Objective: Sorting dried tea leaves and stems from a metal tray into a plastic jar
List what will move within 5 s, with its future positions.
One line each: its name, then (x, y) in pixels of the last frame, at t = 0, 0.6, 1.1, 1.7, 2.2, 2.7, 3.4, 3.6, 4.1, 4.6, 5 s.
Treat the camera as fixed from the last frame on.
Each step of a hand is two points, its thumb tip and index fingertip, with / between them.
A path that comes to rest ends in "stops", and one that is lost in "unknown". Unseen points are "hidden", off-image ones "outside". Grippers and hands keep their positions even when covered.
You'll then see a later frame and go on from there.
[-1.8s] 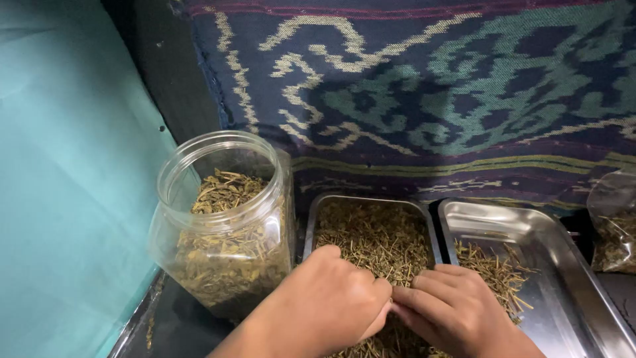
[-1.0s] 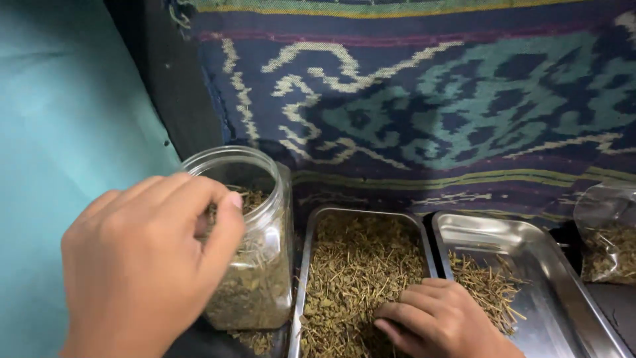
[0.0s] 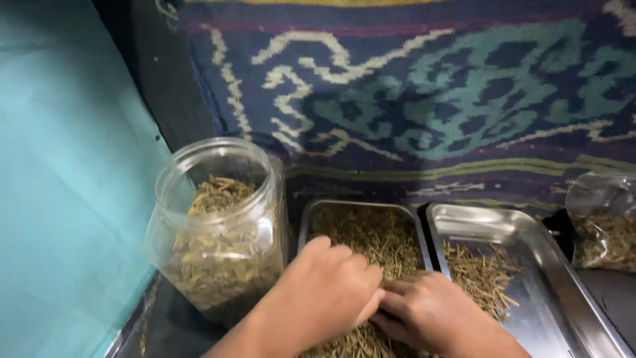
dried tea sprig: hidden hidden (381, 277) (386, 275) (394, 279) (384, 279) hidden hidden hidden hidden hidden
left hand: (380, 296)/(363, 291) (396, 237)/(371, 228) (373, 296)/(362, 280) (382, 274)/(359, 275) (390, 283)/(376, 277) (286, 164)/(287, 183) (312, 180)/(305, 185) (335, 191)/(322, 196) (380, 290)/(361, 273) (376, 279)/(354, 281) (376, 282)/(362, 283)
right hand: (372, 316)/(385, 309) (377, 306)/(377, 289) (376, 298)/(381, 292) (391, 284)/(389, 279) (396, 286)/(397, 280) (388, 288)/(391, 285) (377, 302)/(378, 278) (378, 304)/(375, 281) (385, 286)/(386, 273) (388, 287)/(393, 278) (388, 289)/(394, 279)

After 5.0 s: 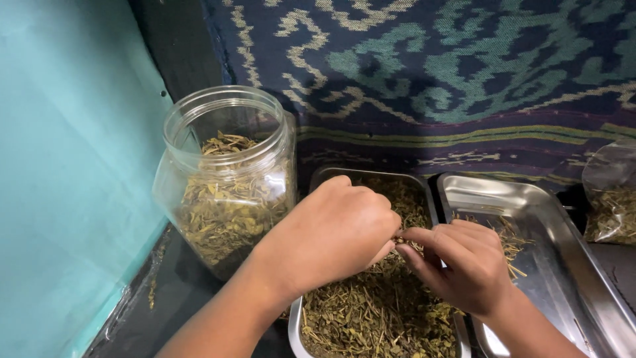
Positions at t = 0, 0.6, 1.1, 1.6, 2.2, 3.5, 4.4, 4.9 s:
dried tea leaf: (399, 238) (403, 249) (403, 260) (332, 146) hidden hidden hidden hidden
left hand: (387, 241)/(373, 241) (402, 264)/(370, 253) (398, 255)/(374, 255) (320, 138)/(301, 155) (342, 129)/(321, 139) (377, 250)/(368, 264) (396, 203)/(403, 207) (397, 214)/(378, 204)
right hand: (399, 248)/(405, 238) (401, 258)/(409, 248) (394, 264)/(411, 259) (387, 264)/(400, 259) (382, 271)/(381, 260) (394, 260)/(410, 262) (407, 260)/(398, 231) (401, 257)/(394, 249)

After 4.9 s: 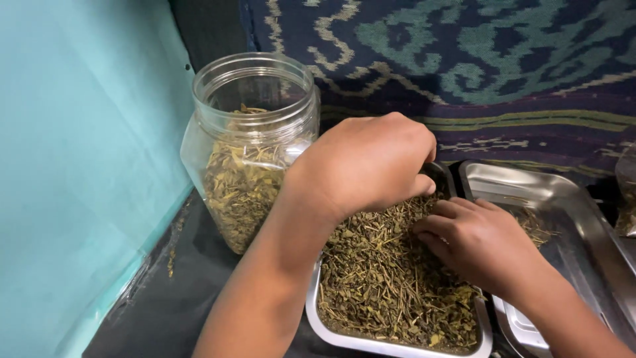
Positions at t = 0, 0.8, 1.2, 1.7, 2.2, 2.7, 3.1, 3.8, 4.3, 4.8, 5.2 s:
dried tea leaf: hidden hidden hidden hidden hidden hidden hidden (441, 200) (448, 200) (425, 144) (391, 65)
left hand: (427, 187)/(406, 179) (437, 195)/(413, 181) (435, 190)/(424, 168) (432, 188)/(415, 167) (419, 203)/(404, 186) (397, 201)/(395, 199) (405, 189)/(400, 181) (424, 189)/(421, 195) (433, 188)/(430, 194) (464, 200)/(444, 200) (412, 147)/(389, 154)
right hand: (422, 240)/(415, 232) (453, 253)/(447, 247) (443, 242)/(422, 218) (496, 224)/(518, 230) (453, 243)/(442, 230) (443, 239)/(446, 231) (427, 232)/(417, 211) (449, 208)/(439, 196) (446, 206)/(452, 195) (454, 214)/(469, 221) (422, 239)/(417, 229)

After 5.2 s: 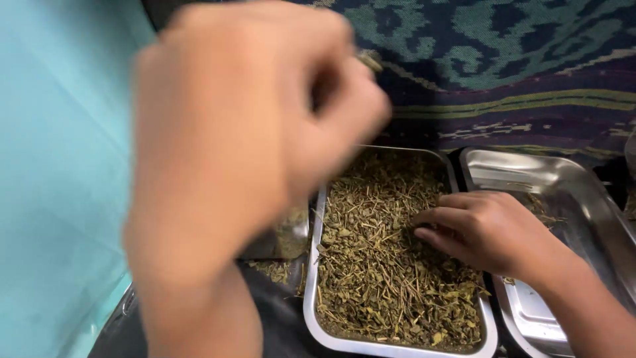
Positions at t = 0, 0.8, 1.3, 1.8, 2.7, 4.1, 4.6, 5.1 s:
left hand: (397, 152)/(373, 159) (497, 194)/(447, 181) (501, 196)/(450, 181) (499, 208)/(449, 186) (486, 204)/(440, 189) (406, 180)/(411, 194) (415, 201)/(410, 187) (417, 199)/(406, 185)
right hand: (420, 237)/(414, 226) (424, 236)/(421, 228) (435, 231)/(440, 226) (439, 247)/(451, 246) (422, 266)/(431, 259) (437, 215)/(434, 204) (427, 232)/(420, 223) (420, 258)/(412, 254)

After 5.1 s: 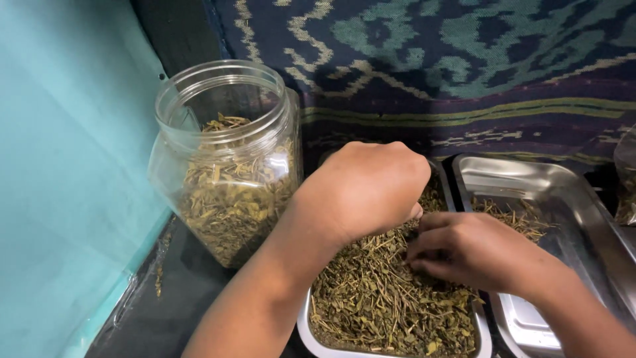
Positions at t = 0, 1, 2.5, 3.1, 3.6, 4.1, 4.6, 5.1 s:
dried tea leaf: hidden hidden hidden (440, 212) (454, 214) (332, 39) hidden hidden
left hand: (411, 208)/(400, 194) (412, 191)/(387, 200) (449, 200)/(425, 173) (436, 214)/(406, 213) (428, 213)/(412, 216) (308, 70)/(284, 101) (381, 97)/(367, 85) (432, 172)/(406, 152)
right hand: (416, 267)/(407, 263) (430, 220)/(436, 213) (405, 256)/(401, 249) (438, 221)/(446, 214) (453, 224)/(454, 213) (443, 245)/(425, 230) (437, 246)/(431, 240) (522, 214)/(536, 221)

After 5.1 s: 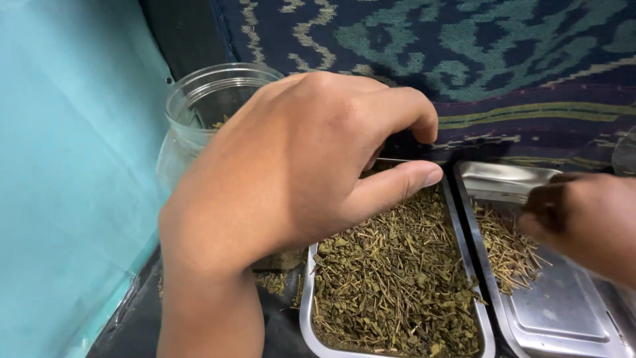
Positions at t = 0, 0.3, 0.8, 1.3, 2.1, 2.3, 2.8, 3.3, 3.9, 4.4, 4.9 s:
left hand: (432, 167)/(407, 149) (429, 175)/(407, 149) (419, 184)/(405, 153) (414, 190)/(405, 152) (414, 194)/(403, 153) (415, 193)/(404, 160) (415, 196)/(403, 157) (413, 197)/(403, 164) (422, 201)/(406, 165) (424, 203)/(405, 173) (424, 203)/(412, 158)
right hand: (521, 217)/(535, 225) (480, 244)/(477, 213) (419, 265)/(411, 248) (426, 249)/(432, 245) (477, 243)/(503, 240) (462, 254)/(468, 235) (407, 290)/(429, 276) (406, 277)/(411, 254) (404, 277)/(411, 257) (410, 276)/(409, 256) (415, 278)/(412, 258)

